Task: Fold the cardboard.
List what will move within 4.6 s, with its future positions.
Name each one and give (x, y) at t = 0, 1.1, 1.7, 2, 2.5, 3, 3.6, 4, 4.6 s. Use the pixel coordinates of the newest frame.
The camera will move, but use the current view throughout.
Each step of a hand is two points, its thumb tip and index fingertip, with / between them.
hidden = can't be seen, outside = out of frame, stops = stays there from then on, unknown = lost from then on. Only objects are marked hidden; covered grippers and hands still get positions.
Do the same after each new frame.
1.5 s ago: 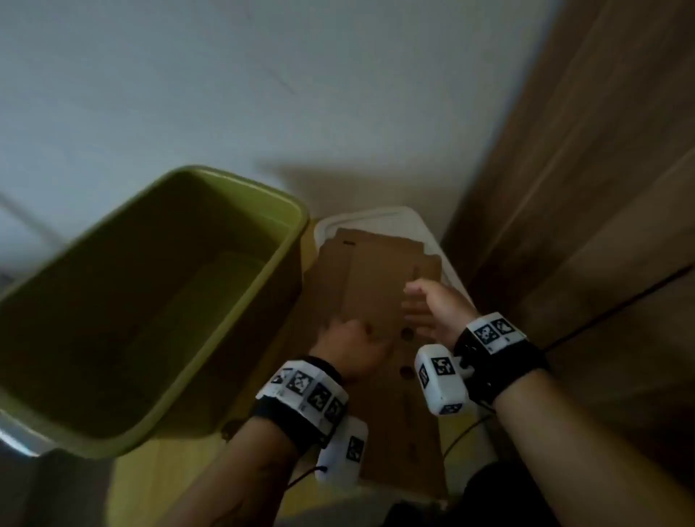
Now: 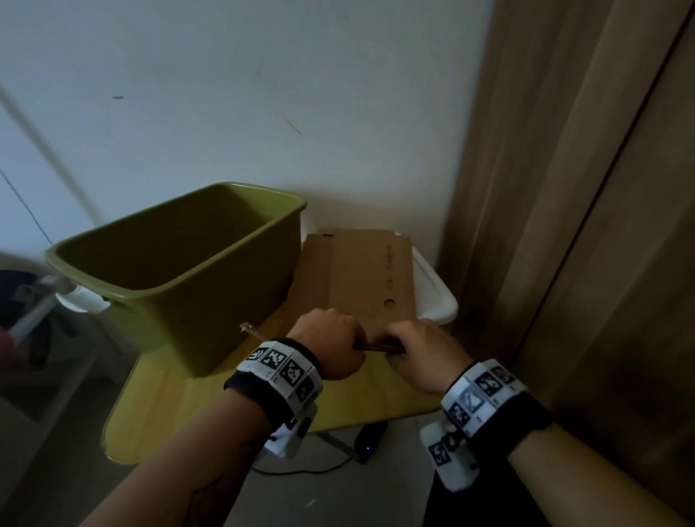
brown cardboard sheet: (356, 288) (349, 311) (355, 323) (364, 345) (376, 334) (368, 366) (371, 365) (351, 381) (330, 390)
left hand: (360, 350)/(361, 351) (365, 344)/(352, 296) (371, 361)/(363, 319) (375, 423)/(371, 345) (346, 419)/(377, 345) (325, 396)/(361, 350) (321, 398)/(358, 355) (326, 421)/(353, 364) (300, 397)/(273, 366)
right hand: (390, 352)/(371, 343) (365, 325)/(383, 308) (370, 340)/(399, 310) (400, 316)/(448, 294) (410, 321)/(436, 305) (425, 353)/(399, 315) (422, 346)/(429, 325) (385, 375)/(377, 342) (341, 382)/(358, 395)

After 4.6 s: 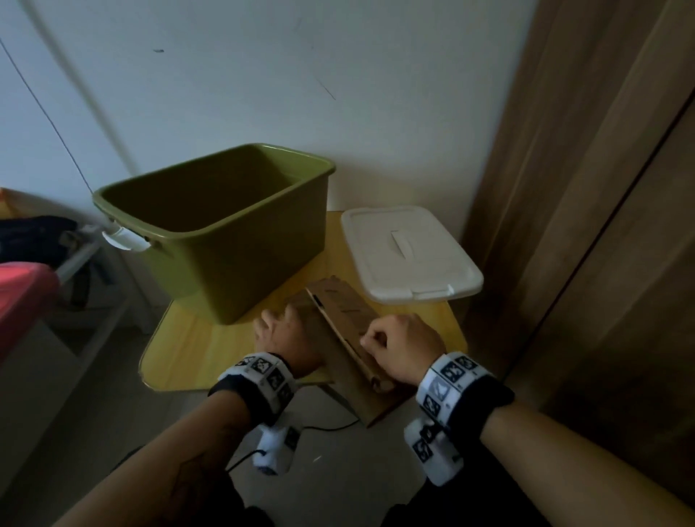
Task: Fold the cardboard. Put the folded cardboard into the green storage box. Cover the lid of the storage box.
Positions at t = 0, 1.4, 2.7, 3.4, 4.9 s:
brown cardboard sheet: (347, 346) (270, 103) (214, 212) hidden hidden
green storage box: (223, 226) (223, 226) (241, 230) (337, 251) (362, 282)
white plastic lid: (409, 251) (409, 251) (408, 230) (346, 172) (353, 214)
left hand: (319, 347)/(295, 318) (262, 114)/(233, 103) (157, 226)/(146, 210) (234, 186)/(240, 216) (274, 223)/(263, 252)
right hand: (360, 336)/(375, 349) (382, 247)/(382, 262) (465, 253)/(458, 261) (428, 175)/(425, 177) (440, 178)/(461, 187)

